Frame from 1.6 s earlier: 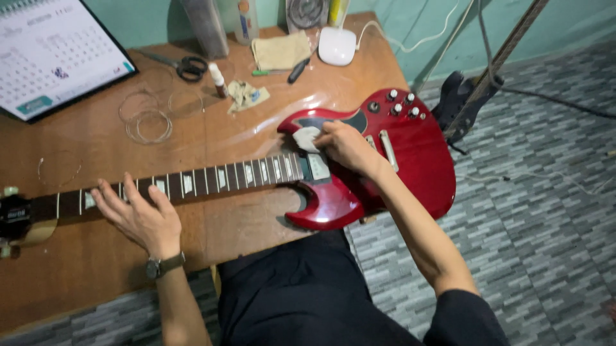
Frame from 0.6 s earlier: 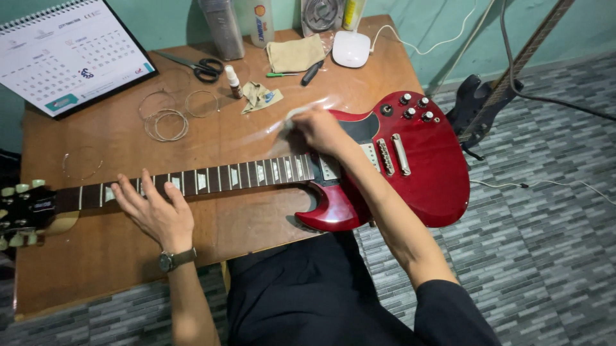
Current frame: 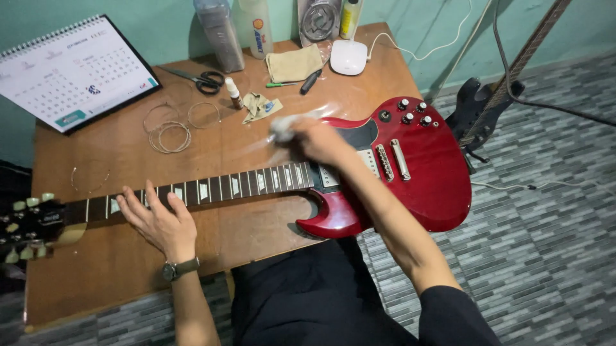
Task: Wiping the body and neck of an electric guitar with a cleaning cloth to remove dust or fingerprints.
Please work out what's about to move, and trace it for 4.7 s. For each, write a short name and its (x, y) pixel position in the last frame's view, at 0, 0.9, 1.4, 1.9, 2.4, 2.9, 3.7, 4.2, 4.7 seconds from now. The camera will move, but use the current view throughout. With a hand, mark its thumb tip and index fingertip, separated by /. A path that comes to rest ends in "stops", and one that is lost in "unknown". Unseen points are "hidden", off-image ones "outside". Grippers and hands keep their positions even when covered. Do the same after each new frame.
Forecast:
light gray cleaning cloth: (283, 129) (370, 119) (375, 110) (392, 100) (450, 133) (453, 131) (421, 137) (435, 161) (396, 115)
left hand: (170, 196)/(147, 182) (213, 194)/(199, 198) (205, 193)/(209, 195) (207, 185)/(216, 196) (206, 185)/(214, 192) (207, 183)/(212, 191) (209, 182)/(217, 191) stops
right hand: (306, 137)/(293, 133) (346, 138)/(355, 119) (344, 127)/(368, 113) (395, 96)/(397, 103) (456, 138)/(448, 127) (454, 153)/(444, 135) (431, 166)/(410, 140) (432, 171)/(435, 173) (411, 120)/(405, 118)

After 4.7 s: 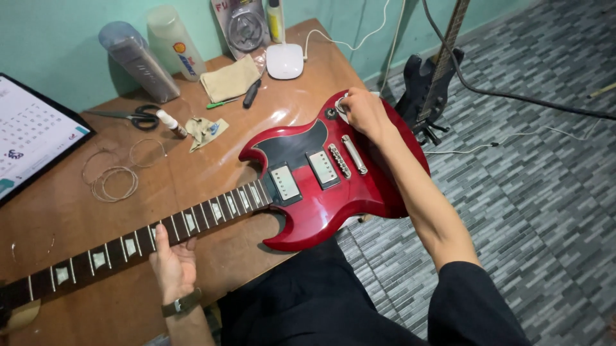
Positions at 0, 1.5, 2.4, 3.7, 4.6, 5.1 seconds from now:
light gray cleaning cloth: (342, 109) (346, 91) (349, 99) (358, 90) (353, 95) (378, 116)
right hand: (357, 111)/(351, 110) (352, 93)/(356, 98) (368, 99)/(355, 94) (362, 97)/(363, 92) (375, 94)/(364, 94) (371, 106)/(382, 110)

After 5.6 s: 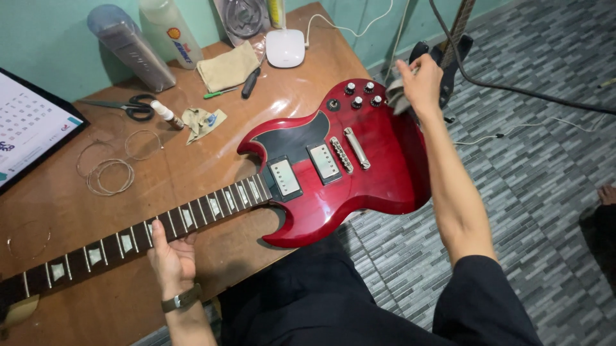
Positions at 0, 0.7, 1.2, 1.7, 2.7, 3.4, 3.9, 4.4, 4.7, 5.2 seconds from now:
light gray cleaning cloth: (398, 95) (402, 128) (388, 118) (407, 167) (371, 179) (402, 103) (434, 172) (405, 192) (399, 190) (299, 218)
left hand: (156, 222)/(167, 223) (156, 222)/(167, 222) (156, 222)/(167, 222) (155, 222)/(159, 217) (155, 222)/(159, 213) (157, 222)/(162, 213) (156, 223)/(162, 214) (156, 221)/(157, 214) (154, 222)/(163, 220) (154, 221)/(163, 219)
right hand: (394, 64)/(407, 73) (412, 129)/(398, 120) (378, 99)/(381, 99) (413, 183)/(406, 163) (375, 209)/(360, 192) (407, 109)/(403, 104) (432, 191)/(434, 177) (391, 220)/(399, 204) (373, 221)/(385, 198) (294, 263)/(292, 230)

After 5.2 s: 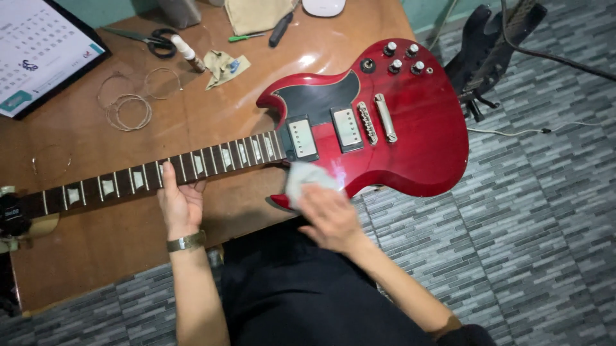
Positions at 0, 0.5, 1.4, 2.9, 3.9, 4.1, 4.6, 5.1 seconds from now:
red electric guitar: (301, 138) (303, 137) (294, 137) (279, 148) (280, 151) (269, 158) (276, 153) (279, 147)
light gray cleaning cloth: (310, 183) (282, 186) (289, 173) (147, 178) (144, 189) (104, 173) (26, 194) (29, 211)
left hand: (164, 163)/(174, 163) (169, 168)/(179, 166) (163, 162)/(174, 167) (36, 222)/(47, 190) (39, 213)/(56, 182) (28, 218)/(52, 184) (41, 213)/(55, 184) (48, 206)/(66, 177)
right hand: (298, 227)/(301, 194) (271, 227)/(271, 197) (294, 207)/(288, 174) (113, 224)/(104, 183) (115, 236)/(98, 197) (95, 220)/(59, 191) (28, 195)/(26, 200) (35, 209)/(29, 208)

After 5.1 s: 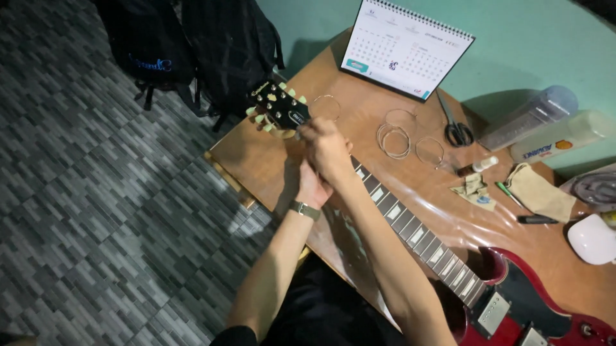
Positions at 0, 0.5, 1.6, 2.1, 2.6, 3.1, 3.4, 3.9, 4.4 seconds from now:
red electric guitar: (493, 312) (491, 308) (485, 283) (470, 269) (484, 270) (495, 331) outside (495, 323) (495, 316)
light gray cleaning cloth: (302, 132) (287, 115) (282, 106) (253, 96) (276, 81) (303, 125) (372, 182) outside (584, 331)
left hand: (309, 140)/(334, 138) (310, 143)/(331, 142) (308, 147)/(331, 142) (306, 138)/(327, 136) (297, 137)/(327, 134) (307, 150)/(335, 145) (355, 188)/(369, 182) (444, 259)/(450, 252) (458, 271)/(464, 272)
right hand: (306, 135)/(304, 130) (288, 121)/(282, 116) (293, 114)/(286, 110) (268, 100)/(262, 99) (284, 86)/(278, 85) (311, 142)/(314, 126) (373, 205)/(374, 204) outside outside/(585, 344)

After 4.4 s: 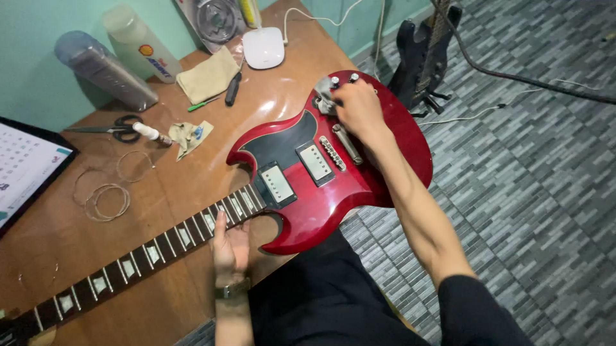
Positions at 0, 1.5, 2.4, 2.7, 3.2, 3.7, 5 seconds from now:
light gray cleaning cloth: (325, 96) (348, 56) (373, 88) (382, 95) (390, 102) (378, 84) (316, 192)
left hand: (223, 208)/(228, 201) (221, 208)/(226, 198) (221, 208)/(225, 194) (221, 209)/(226, 194) (219, 209)/(228, 199) (222, 207)/(230, 196) (95, 299)/(124, 248)
right hand: (340, 104)/(335, 100) (353, 57)/(346, 53) (382, 81)/(375, 73) (387, 101)/(374, 95) (387, 114)/(384, 113) (383, 87)/(378, 79) (327, 208)/(312, 200)

